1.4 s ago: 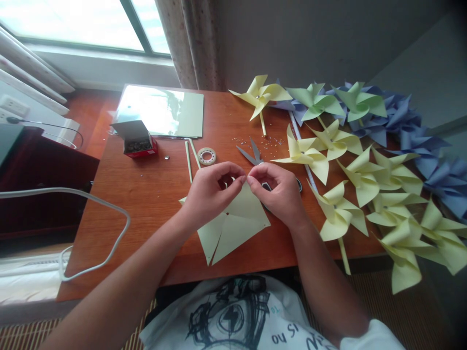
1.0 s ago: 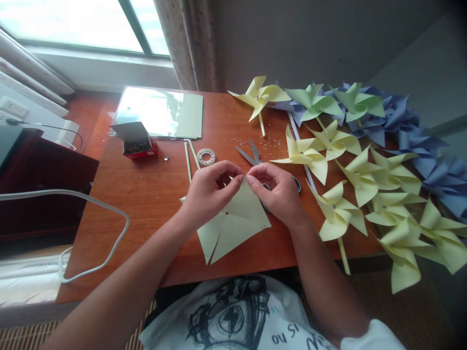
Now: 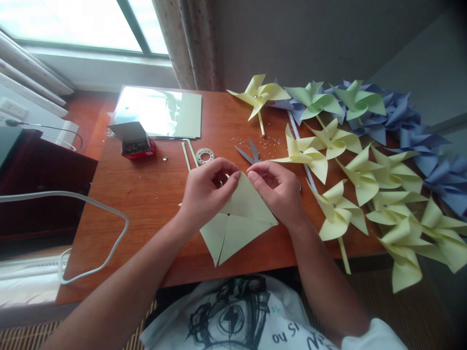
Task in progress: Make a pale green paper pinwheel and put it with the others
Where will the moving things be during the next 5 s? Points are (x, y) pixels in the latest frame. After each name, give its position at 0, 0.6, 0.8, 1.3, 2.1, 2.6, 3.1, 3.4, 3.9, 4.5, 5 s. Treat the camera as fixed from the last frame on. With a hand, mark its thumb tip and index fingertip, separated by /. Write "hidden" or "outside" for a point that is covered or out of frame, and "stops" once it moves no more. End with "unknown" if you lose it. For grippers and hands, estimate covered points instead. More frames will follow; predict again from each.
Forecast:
left hand: (241, 176)/(238, 178) (243, 178)/(240, 181) (243, 178)/(240, 181) (243, 178)/(241, 179) (240, 177)/(240, 179) (239, 176)/(239, 179) (240, 176)/(239, 179) (238, 178)/(239, 180) (238, 177)/(240, 180) (246, 178)/(243, 182) (249, 182)/(244, 186)

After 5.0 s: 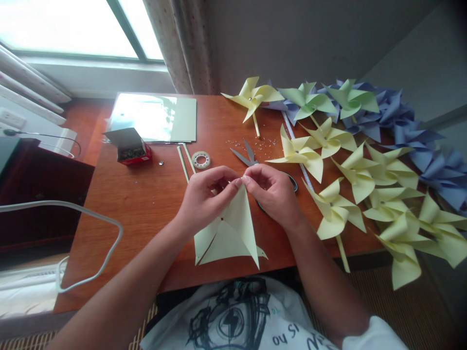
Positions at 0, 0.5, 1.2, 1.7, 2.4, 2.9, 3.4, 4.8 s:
black-handled scissors: (254, 166) (254, 166) (257, 169) (264, 170) (261, 190) (261, 190) (262, 190) (266, 160)
right hand: (244, 180)/(245, 184) (244, 180)/(244, 184) (268, 192)/(272, 174) (267, 195)/(273, 172) (259, 214)/(264, 180) (260, 212)/(265, 181) (261, 208)/(266, 181) (264, 173)/(262, 169)

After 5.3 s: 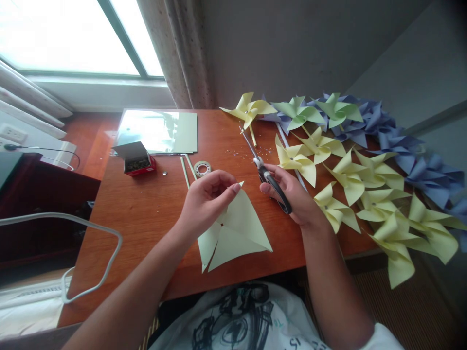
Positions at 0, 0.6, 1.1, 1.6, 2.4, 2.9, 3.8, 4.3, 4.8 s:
black-handled scissors: (260, 165) (246, 175) stops
right hand: (256, 187)/(259, 169) (254, 194)/(255, 178) (256, 194)/(257, 177) (258, 187)/(254, 177) (240, 184)/(241, 187) (240, 184)/(242, 188) (240, 183)/(242, 187) (239, 186)/(240, 189) (241, 188)/(243, 193)

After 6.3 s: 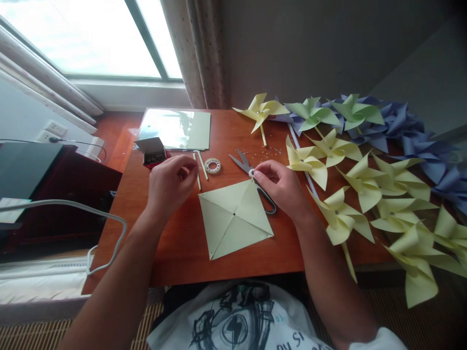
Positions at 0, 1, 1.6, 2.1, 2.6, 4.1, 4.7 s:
pale green slit paper square: (234, 215) (235, 214) (234, 214) (234, 214) (233, 214) (245, 190) (240, 185)
small metal thumbtack: hidden (244, 179) (237, 179) (236, 178) (210, 159) hidden hidden
left hand: (198, 169)/(197, 171) (243, 184)/(243, 183) (235, 181)/(234, 184) (235, 182)/(234, 185) (213, 162)/(212, 164) (224, 172)/(223, 172) (220, 164)/(219, 166)
right hand: (255, 173)/(256, 176) (249, 180)/(250, 184) (258, 181)/(262, 188) (254, 188)/(255, 189) (253, 185)/(252, 179) (271, 162)/(275, 165) (256, 176)/(255, 169)

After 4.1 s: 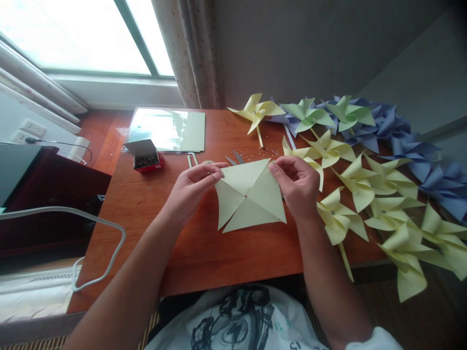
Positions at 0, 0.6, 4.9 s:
pale green slit paper square: (246, 196) (240, 191) (237, 189)
left hand: (222, 176)/(221, 176) (218, 168)/(216, 170) (244, 189)/(239, 177)
right hand: (270, 165)/(274, 168) (255, 180)/(253, 173) (251, 186)/(257, 169)

